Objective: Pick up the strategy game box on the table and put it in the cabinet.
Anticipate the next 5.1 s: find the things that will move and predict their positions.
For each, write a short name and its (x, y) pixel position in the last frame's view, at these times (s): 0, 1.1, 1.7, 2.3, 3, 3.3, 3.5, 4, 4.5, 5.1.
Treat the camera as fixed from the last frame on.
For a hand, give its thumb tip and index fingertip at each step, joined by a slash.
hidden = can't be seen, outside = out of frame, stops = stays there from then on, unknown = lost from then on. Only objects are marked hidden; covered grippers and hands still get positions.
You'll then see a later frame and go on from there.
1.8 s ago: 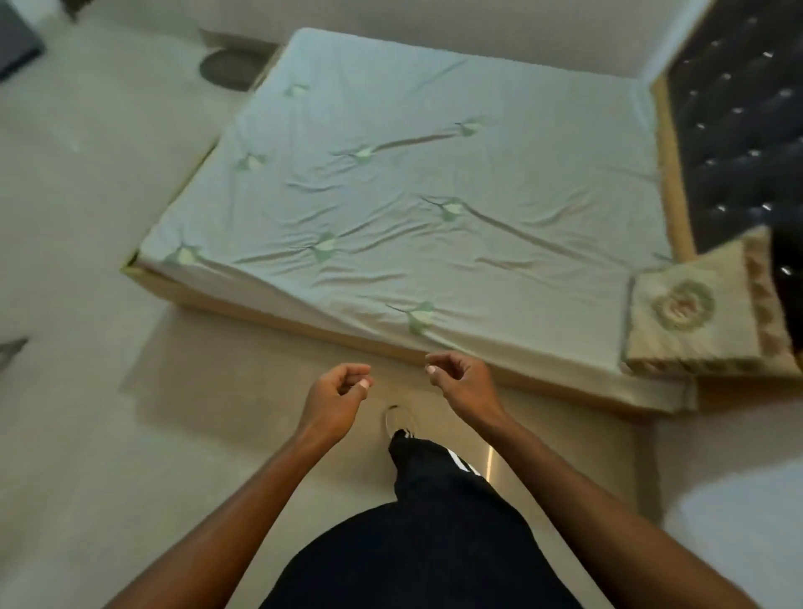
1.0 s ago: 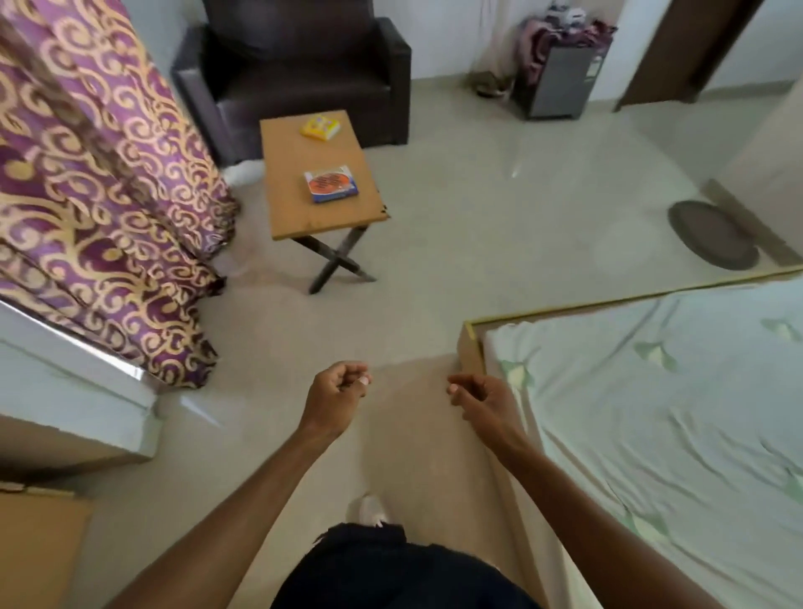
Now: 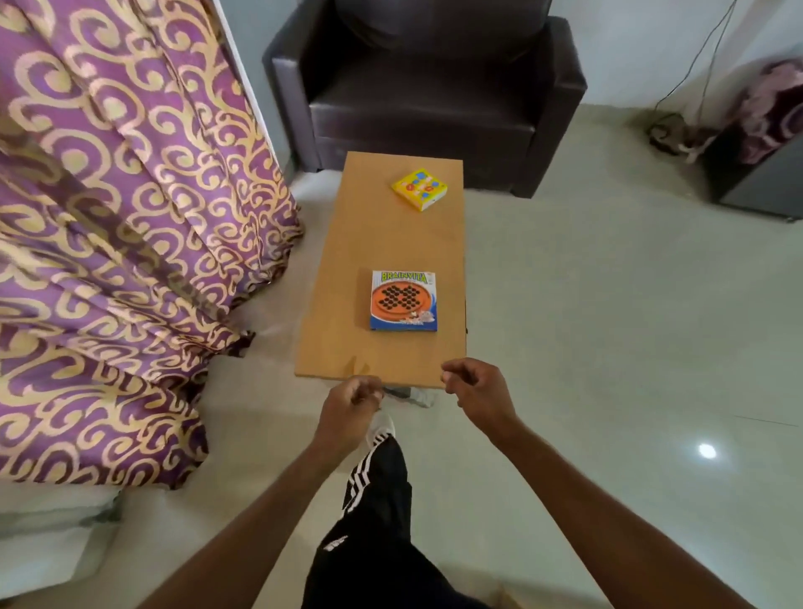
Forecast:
Brainvita strategy game box: (403, 300) (393, 309) (283, 542) outside hidden hidden hidden hidden hidden hidden
left hand: (377, 397)/(383, 389) (369, 317)/(371, 307) outside/(249, 608) unknown
right hand: (447, 375)/(443, 369) (422, 314)/(425, 307) (341, 496)/(320, 475) outside unknown

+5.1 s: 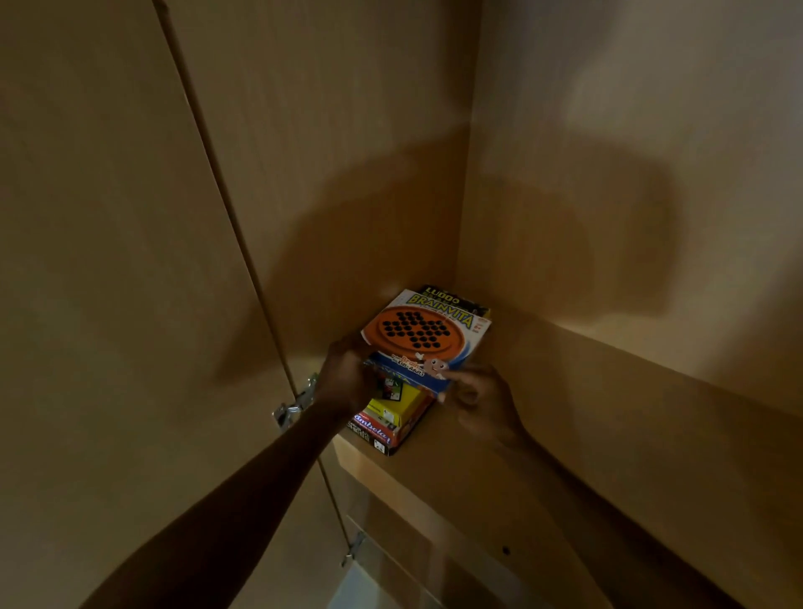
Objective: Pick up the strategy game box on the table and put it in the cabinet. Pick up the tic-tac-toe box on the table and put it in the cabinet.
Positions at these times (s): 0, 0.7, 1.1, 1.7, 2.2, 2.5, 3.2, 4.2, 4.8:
left hand: (371, 369)/(391, 344) (343, 522)/(342, 498) outside unknown
right hand: (449, 398)/(444, 375) (423, 500)/(415, 480) outside unknown

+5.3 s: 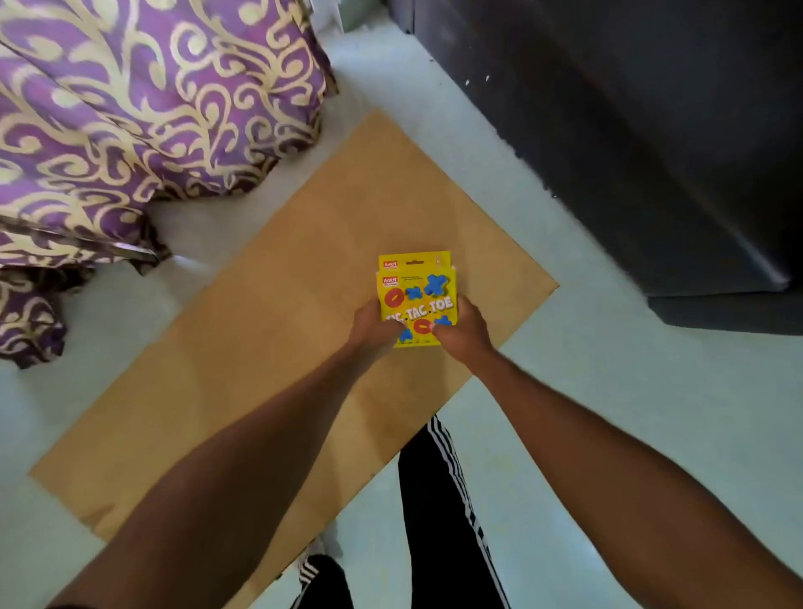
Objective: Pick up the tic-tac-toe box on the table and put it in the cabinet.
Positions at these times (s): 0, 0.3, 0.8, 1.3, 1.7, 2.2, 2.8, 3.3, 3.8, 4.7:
yellow tic-tac-toe box: (417, 300) (382, 340) outside outside outside outside outside outside outside hidden
left hand: (408, 329)/(407, 310) (371, 392)/(366, 358) outside outside outside outside outside outside outside unknown
right hand: (430, 330)/(442, 310) (414, 371)/(413, 342) outside outside outside outside outside outside outside unknown

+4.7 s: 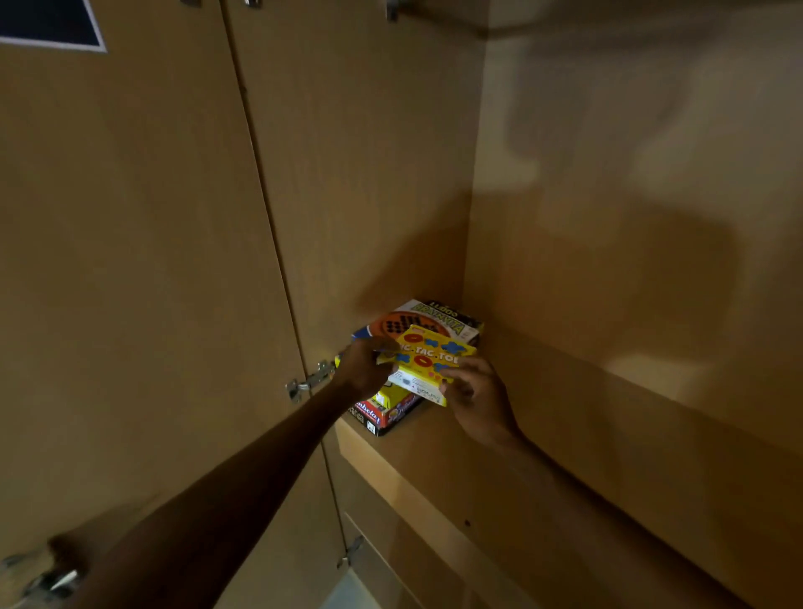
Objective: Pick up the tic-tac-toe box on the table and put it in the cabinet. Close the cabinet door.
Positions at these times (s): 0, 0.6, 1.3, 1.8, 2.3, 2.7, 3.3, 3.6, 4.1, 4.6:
yellow tic-tac-toe box: (430, 362) (402, 325) stops
left hand: (392, 371)/(396, 353) (364, 362)/(369, 326) (354, 415)/(356, 403) outside outside unknown
right hand: (446, 388)/(441, 375) (409, 364)/(399, 339) (410, 401)/(404, 386) outside outside unknown

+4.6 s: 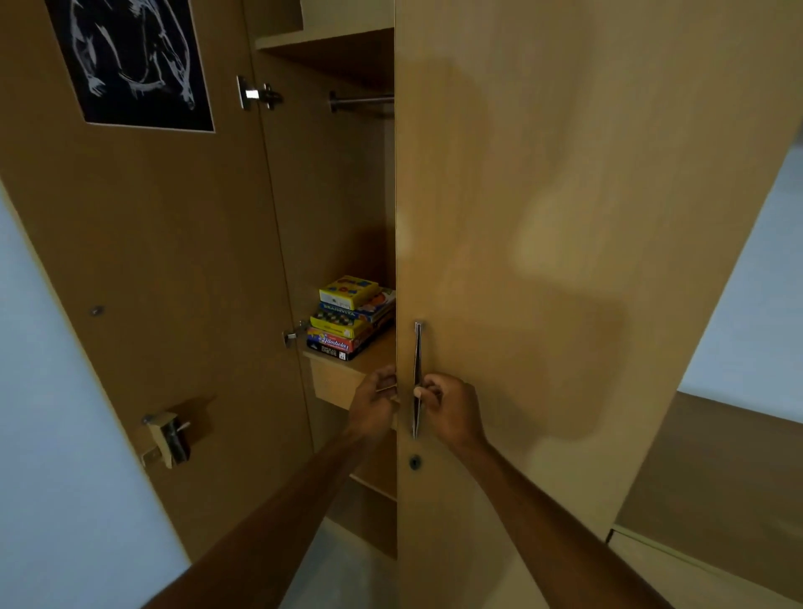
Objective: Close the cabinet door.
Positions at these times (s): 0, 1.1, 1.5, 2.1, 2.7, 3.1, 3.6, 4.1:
wooden cabinet door with keyhole: (552, 276) (522, 256) (439, 276) stops
wooden cabinet door with latch and poster: (169, 270) (169, 270) (169, 270) (134, 274) (206, 307) (263, 283) (321, 250) (338, 237)
left hand: (393, 407)/(399, 374) (419, 344)/(422, 325) (288, 410)/(293, 389) (88, 382)/(89, 358) (192, 371)/(195, 359) (279, 367)/(285, 353) (369, 345)/(370, 338) (407, 321)/(406, 315)
right hand: (416, 389)/(418, 395) (435, 342)/(433, 341) (339, 401)/(335, 395) (134, 375)/(136, 368) (212, 408)/(243, 390) (298, 395)/(310, 385) (379, 354)/(393, 348) (414, 323)/(463, 300)

